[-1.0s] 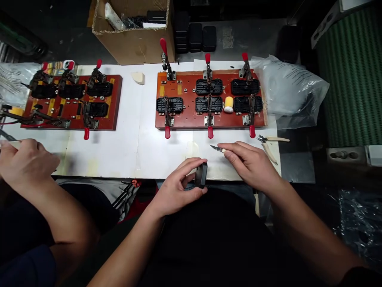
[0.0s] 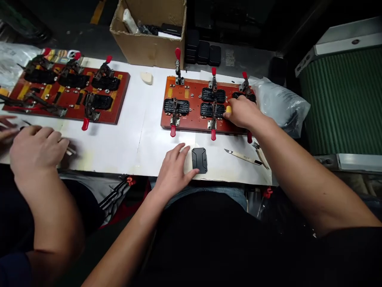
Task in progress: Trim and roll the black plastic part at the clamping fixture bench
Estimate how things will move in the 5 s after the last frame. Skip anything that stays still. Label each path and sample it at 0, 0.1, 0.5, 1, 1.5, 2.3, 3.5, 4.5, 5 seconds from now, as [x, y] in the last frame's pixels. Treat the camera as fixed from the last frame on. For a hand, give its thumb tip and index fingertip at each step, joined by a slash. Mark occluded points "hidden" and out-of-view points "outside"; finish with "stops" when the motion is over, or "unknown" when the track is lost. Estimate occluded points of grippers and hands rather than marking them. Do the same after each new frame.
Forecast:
black plastic part: [199, 160] [199, 159] [200, 162] [200, 162] [200, 162] [200, 161] [203, 163] [201, 161] [203, 171]
small yellow and white roller: [229, 111] [231, 115] [205, 159] [205, 154] [209, 154] [205, 158] [212, 171] [234, 110] [234, 110]
red air blow gun: [269, 193] [269, 193] [269, 193] [269, 193] [269, 193] [269, 193] [269, 193] [265, 188] [263, 186]
left hand: [197, 168]/[192, 146] [200, 175]/[197, 148] [205, 174]/[201, 149] [204, 175]/[201, 150] [203, 175]/[201, 150] [205, 174]/[202, 150] [206, 174]/[203, 151] [199, 173]/[200, 150] [206, 178]/[205, 152]
right hand: [226, 115]/[230, 106] [227, 121]/[230, 111] [205, 164]/[204, 156] [203, 157]/[208, 154] [205, 154]/[213, 152] [205, 167]/[208, 164] [209, 166]/[211, 165] [242, 114]/[238, 112] [254, 188]/[259, 182]

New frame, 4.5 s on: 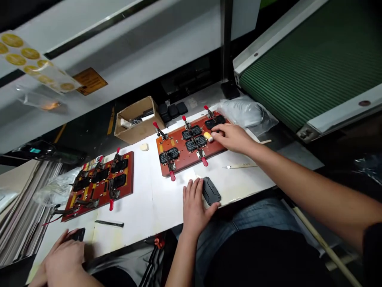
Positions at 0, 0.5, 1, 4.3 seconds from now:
black plastic part: [210, 191] [212, 201] [200, 257] hidden
red air blow gun: [290, 186] [290, 184] [275, 240] hidden
left hand: [216, 204]/[203, 181] [219, 206]/[205, 182] [211, 265]/[189, 242] unknown
right hand: [213, 138]/[212, 137] [287, 190]/[289, 180] [280, 251]/[279, 238] [250, 142]/[254, 144]

